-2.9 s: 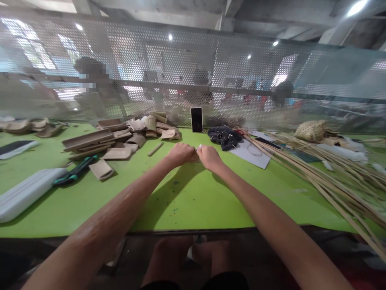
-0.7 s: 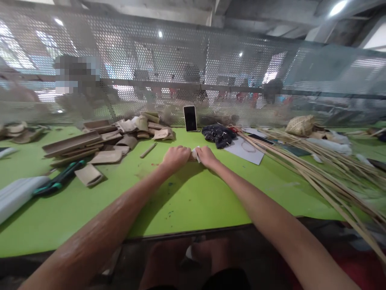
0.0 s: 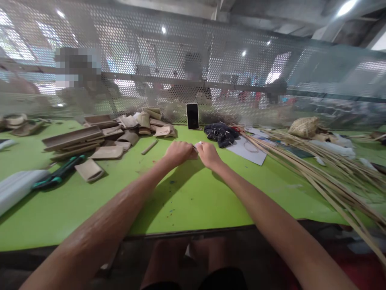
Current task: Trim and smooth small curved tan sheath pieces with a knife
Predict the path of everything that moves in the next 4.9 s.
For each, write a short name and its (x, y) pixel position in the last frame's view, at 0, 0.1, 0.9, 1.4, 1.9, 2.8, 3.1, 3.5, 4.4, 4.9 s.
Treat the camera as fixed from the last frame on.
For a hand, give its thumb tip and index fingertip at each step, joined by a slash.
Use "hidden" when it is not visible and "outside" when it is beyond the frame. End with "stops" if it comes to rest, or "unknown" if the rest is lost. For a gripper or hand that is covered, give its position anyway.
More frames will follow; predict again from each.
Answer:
left hand: (191, 150)/(187, 153) (191, 151)/(187, 153) (191, 151)/(187, 153) (191, 150)/(187, 152) (190, 151)/(187, 153) (190, 152)/(187, 153) (186, 146)/(186, 148) (190, 143)/(191, 146) (189, 152)/(181, 155) (189, 151)/(181, 154)
right hand: (197, 143)/(197, 153) (198, 142)/(198, 153) (197, 143)/(198, 155) (197, 142)/(198, 152) (197, 144)/(199, 155) (198, 143)/(198, 153) (205, 140)/(204, 150) (204, 137)/(200, 142) (194, 152)/(196, 153) (195, 149)/(196, 153)

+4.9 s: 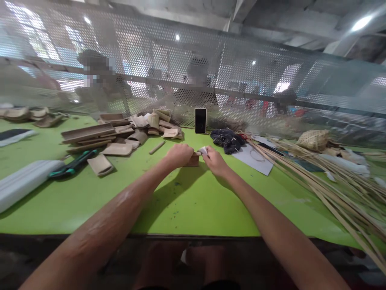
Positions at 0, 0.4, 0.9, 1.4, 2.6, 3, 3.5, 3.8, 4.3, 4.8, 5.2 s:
small curved tan sheath piece: (193, 160) (194, 159) (194, 160) (194, 159) (194, 159) (194, 160) (195, 159) (196, 159) (197, 159) (198, 157) (199, 151)
left hand: (195, 154)/(187, 157) (196, 155)/(187, 157) (194, 154)/(187, 157) (195, 155)/(187, 157) (195, 154)/(189, 157) (195, 155)/(189, 157) (195, 154)/(189, 157) (196, 155)/(190, 156) (199, 155)/(192, 156) (197, 154)/(192, 155) (198, 151)/(195, 150)

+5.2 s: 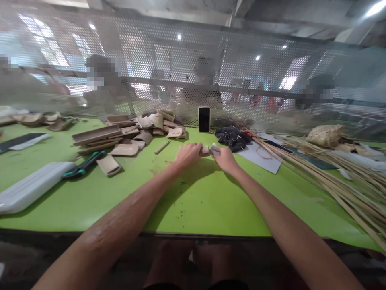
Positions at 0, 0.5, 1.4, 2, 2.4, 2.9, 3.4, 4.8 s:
small curved tan sheath piece: (203, 151) (202, 151) (209, 152) stops
small whitish-gray knife: (215, 150) (211, 145) (216, 143) (216, 141) (217, 138) (218, 139) (220, 141) hidden
left hand: (202, 151)/(200, 151) (205, 150)/(206, 146) (211, 151)/(211, 148) (213, 150)/(213, 145) (213, 150)/(212, 147) (217, 152)/(217, 143) (216, 152)/(217, 143) (215, 153)/(215, 149)
right hand: (213, 152)/(210, 153) (206, 146)/(205, 136) (210, 142)/(206, 142) (211, 138)/(208, 141) (208, 138)/(214, 144) (213, 137)/(213, 142) (214, 140)/(212, 143) unknown

